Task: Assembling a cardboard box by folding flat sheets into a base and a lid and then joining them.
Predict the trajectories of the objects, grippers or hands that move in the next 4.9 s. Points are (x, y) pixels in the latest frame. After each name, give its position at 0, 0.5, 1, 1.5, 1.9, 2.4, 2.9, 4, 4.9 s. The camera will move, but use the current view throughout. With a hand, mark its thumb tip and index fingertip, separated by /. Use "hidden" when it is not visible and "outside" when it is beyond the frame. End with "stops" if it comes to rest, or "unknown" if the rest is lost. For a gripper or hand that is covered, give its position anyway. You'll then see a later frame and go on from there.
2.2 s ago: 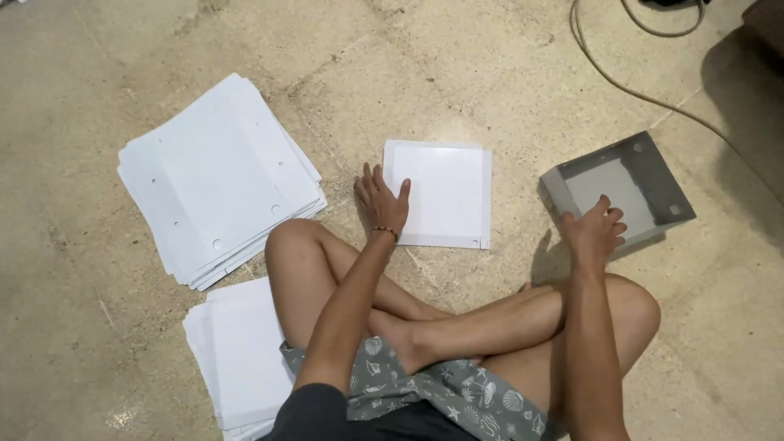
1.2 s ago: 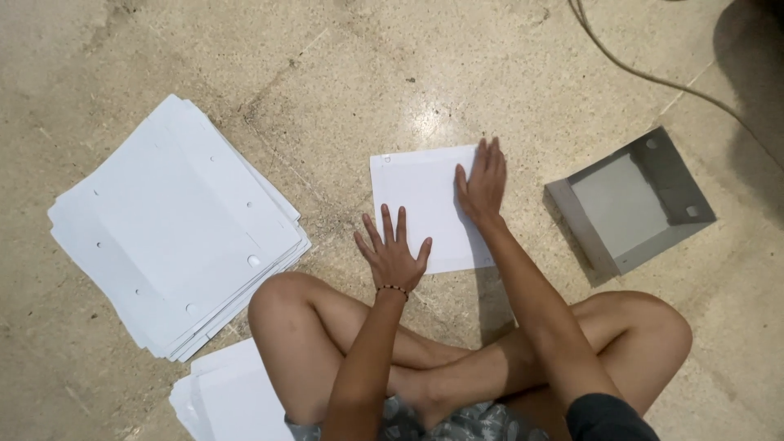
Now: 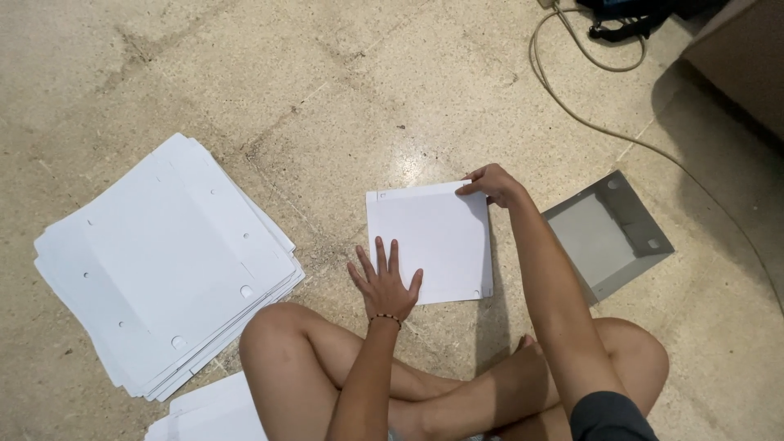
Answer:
left hand: (422, 271)/(394, 242) (423, 273)/(396, 243) (425, 270)/(396, 240) (412, 268)/(396, 240) (414, 272)/(400, 244) (428, 244)/(420, 213) (468, 245)/(458, 215) (427, 279)/(423, 248) (422, 279)/(420, 248)
right hand: (457, 193)/(461, 184) (461, 191)/(457, 170) (424, 227)/(440, 201) (446, 235)/(456, 209) (464, 253)/(478, 229) (467, 257)/(471, 233) (469, 258)/(473, 235) (448, 262)/(460, 235) (439, 263)/(456, 235)

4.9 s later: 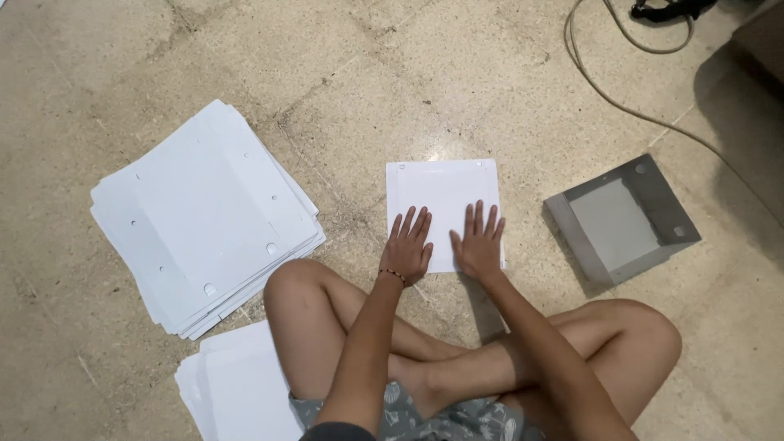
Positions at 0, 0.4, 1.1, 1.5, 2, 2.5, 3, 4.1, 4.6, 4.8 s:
white and grey cardboard lid sheet: (445, 217) (453, 235) (454, 247) (453, 233) (442, 228) (450, 216) stops
left hand: (432, 244)/(433, 215) (425, 243)/(388, 209) (426, 258)/(407, 224) (358, 210)/(338, 190) (427, 294)/(420, 279) (403, 257)/(402, 257) (410, 255)/(412, 250) (452, 260)/(422, 255) (443, 255)/(422, 260) (425, 250)/(405, 259)
right hand: (451, 231)/(469, 206) (472, 263)/(489, 245) (487, 245)/(498, 247) (504, 270)/(497, 264) (463, 284)/(466, 271) (489, 264)/(493, 262) (482, 261)/(500, 255) (456, 264)/(490, 263) (456, 257)/(488, 262) (473, 260)/(502, 270)

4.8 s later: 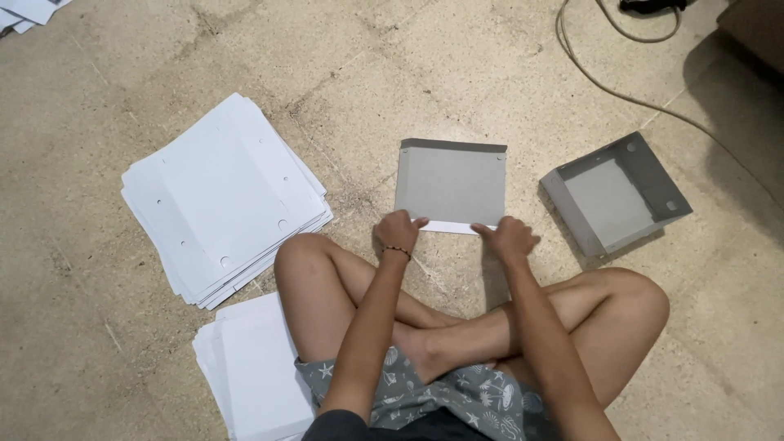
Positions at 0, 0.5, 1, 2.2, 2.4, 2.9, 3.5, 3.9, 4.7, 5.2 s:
white and grey cardboard lid sheet: (451, 187) (451, 191) (451, 188) (447, 186) (447, 187) (444, 179) (427, 228) (433, 199) stops
left hand: (426, 221)/(408, 230) (445, 228)/(421, 230) (449, 226)/(425, 229) (416, 217)/(405, 223) (425, 218)/(415, 223) (421, 216)/(411, 211) (448, 238)/(433, 215) (430, 233)/(420, 227) (402, 226)/(391, 223) (434, 230)/(408, 228)
right hand: (469, 226)/(498, 236) (458, 229)/(486, 235) (455, 228)/(487, 233) (477, 221)/(501, 234) (464, 222)/(487, 227) (460, 236)/(476, 235) (452, 236)/(463, 229) (475, 257)/(475, 236) (473, 235)/(485, 229) (437, 232)/(474, 232)

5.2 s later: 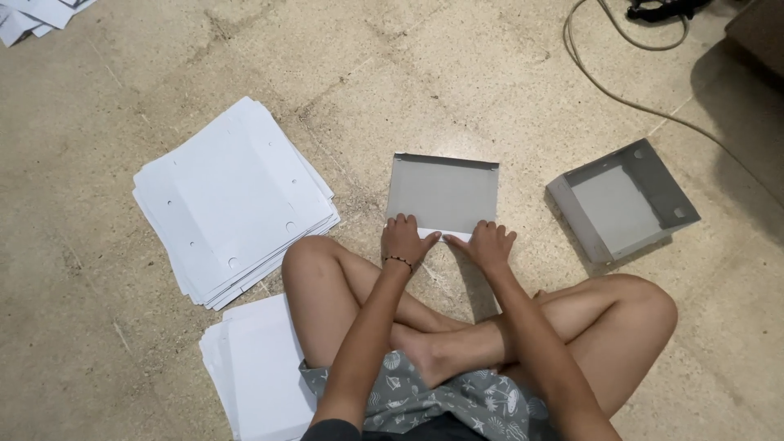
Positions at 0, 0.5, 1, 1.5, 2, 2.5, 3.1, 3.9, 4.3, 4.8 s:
left hand: (440, 233)/(414, 231) (421, 231)/(415, 233) (414, 230)/(397, 232) (438, 233)/(416, 235) (424, 230)/(412, 234) (415, 228)/(401, 231) (418, 227)/(399, 230) (421, 227)/(403, 232) (415, 224)/(395, 231) (409, 222)/(390, 227)
right hand: (443, 235)/(480, 236) (475, 240)/(494, 226) (477, 236)/(500, 239) (456, 238)/(475, 238) (467, 235)/(479, 235) (472, 238)/(493, 235) (475, 235)/(493, 238) (467, 236)/(492, 237) (470, 234)/(493, 236) (467, 235)/(492, 242)

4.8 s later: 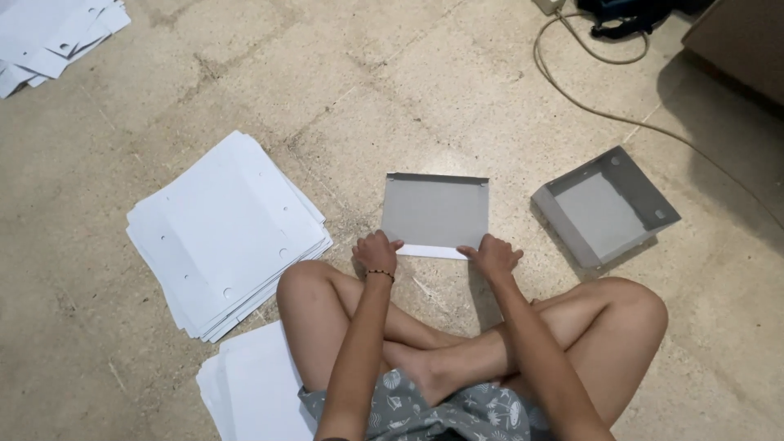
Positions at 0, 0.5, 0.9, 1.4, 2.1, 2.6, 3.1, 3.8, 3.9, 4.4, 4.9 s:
left hand: (400, 240)/(382, 246) (412, 242)/(399, 231) (448, 283)/(441, 262) (411, 260)/(406, 245) (400, 274)/(401, 247) (397, 252)/(399, 241) (395, 239)/(387, 239) (396, 237)/(391, 241) (410, 234)/(392, 240) (419, 242)/(385, 236) (414, 243)/(400, 241)
right hand: (457, 249)/(482, 254) (443, 262)/(464, 265) (465, 251)/(459, 226) (474, 257)/(469, 239) (491, 266)/(482, 254) (488, 256)/(485, 251) (480, 246)/(485, 245) (462, 244)/(482, 235) (461, 243)/(474, 238) (450, 250)/(474, 242) (453, 241)/(474, 243)

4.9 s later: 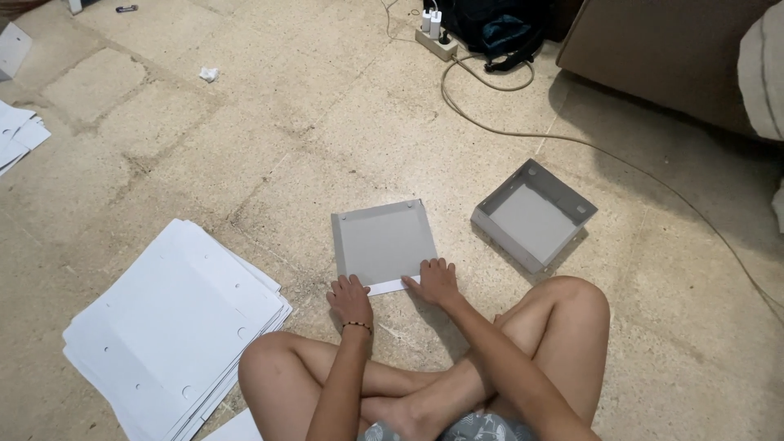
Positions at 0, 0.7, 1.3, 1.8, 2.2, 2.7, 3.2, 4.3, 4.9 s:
white and grey cardboard lid sheet: (385, 249) (384, 248) (366, 258) (381, 257) (385, 257) (383, 256) stops
left hand: (369, 287)/(355, 289) (371, 283)/(358, 285) (389, 282)/(369, 274) (355, 309)/(366, 284) (363, 313)/(354, 295) (356, 293)/(346, 292) (365, 298)/(357, 295) (385, 287)/(363, 297) (365, 295)/(350, 291)
right hand: (403, 277)/(424, 274) (411, 278)/(424, 269) (398, 300)/(402, 286) (446, 285)/(431, 265) (444, 283)/(437, 267) (436, 272)/(436, 269) (421, 277)/(432, 272) (399, 284)/(428, 280) (427, 283)/(439, 271)

